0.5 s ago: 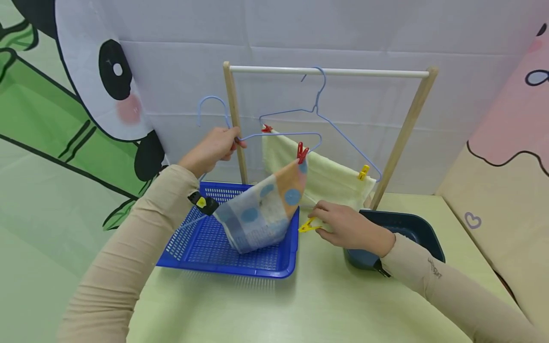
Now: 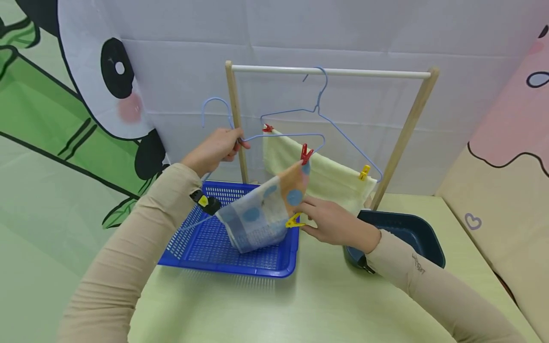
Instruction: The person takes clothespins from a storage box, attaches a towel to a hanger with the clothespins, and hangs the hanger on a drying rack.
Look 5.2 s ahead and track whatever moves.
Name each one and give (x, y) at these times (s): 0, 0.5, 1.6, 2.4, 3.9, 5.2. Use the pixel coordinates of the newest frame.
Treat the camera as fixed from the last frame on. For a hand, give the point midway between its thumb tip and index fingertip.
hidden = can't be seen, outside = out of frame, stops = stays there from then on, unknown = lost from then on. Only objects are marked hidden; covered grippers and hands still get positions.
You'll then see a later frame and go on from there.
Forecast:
polka-dot towel: (262, 212) (261, 214) (263, 226) (262, 231) (258, 236) (253, 220)
yellow clothespin: (294, 222) (279, 217) (260, 214) (244, 213) (236, 214) (218, 202)
red clothespin: (306, 154) (307, 156) (311, 158) (312, 159) (311, 161) (300, 168)
right hand: (289, 222) (275, 218) (260, 216) (244, 211) (232, 213) (277, 198)

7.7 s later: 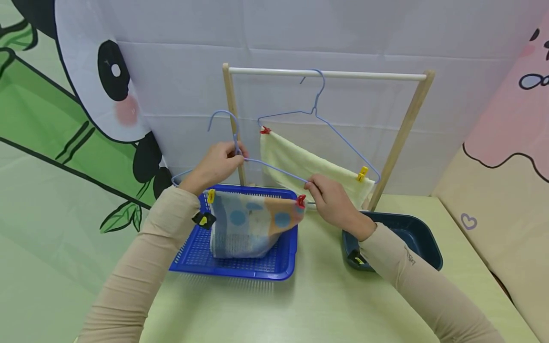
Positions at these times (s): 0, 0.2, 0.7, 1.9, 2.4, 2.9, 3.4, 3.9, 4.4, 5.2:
blue wire hanger: (242, 158) (243, 157) (248, 152) (273, 134) (285, 126) (294, 123) (297, 118) (301, 113) (288, 111) (280, 99)
polka-dot towel: (251, 223) (253, 223) (256, 221) (274, 213) (283, 209) (292, 205) (296, 200) (299, 197) (293, 191) (284, 183)
yellow clothespin: (211, 195) (212, 195) (217, 191) (235, 176) (247, 170) (259, 165) (263, 160) hidden hidden hidden
red clothespin: (301, 201) (302, 200) (308, 197) (327, 192) (339, 186) (348, 184) (350, 179) (355, 177) (337, 170) (322, 157)
left hand: (237, 159) (235, 159) (229, 156) (240, 144) (256, 136) (267, 130) (271, 125) (276, 120) (268, 113) (262, 103)
right hand: (298, 187) (300, 186) (307, 185) (327, 179) (341, 170) (350, 170) (352, 166) (357, 162) (339, 157) (325, 143)

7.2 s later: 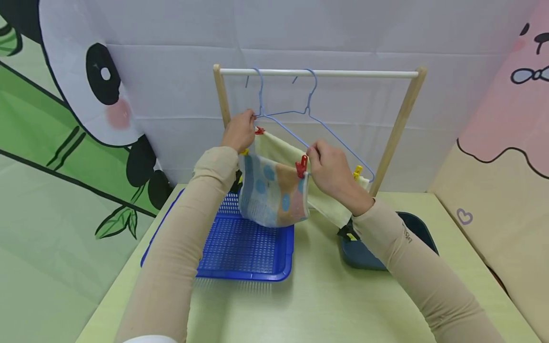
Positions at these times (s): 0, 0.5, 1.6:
right hand: (301, 152) (305, 154) (322, 153)

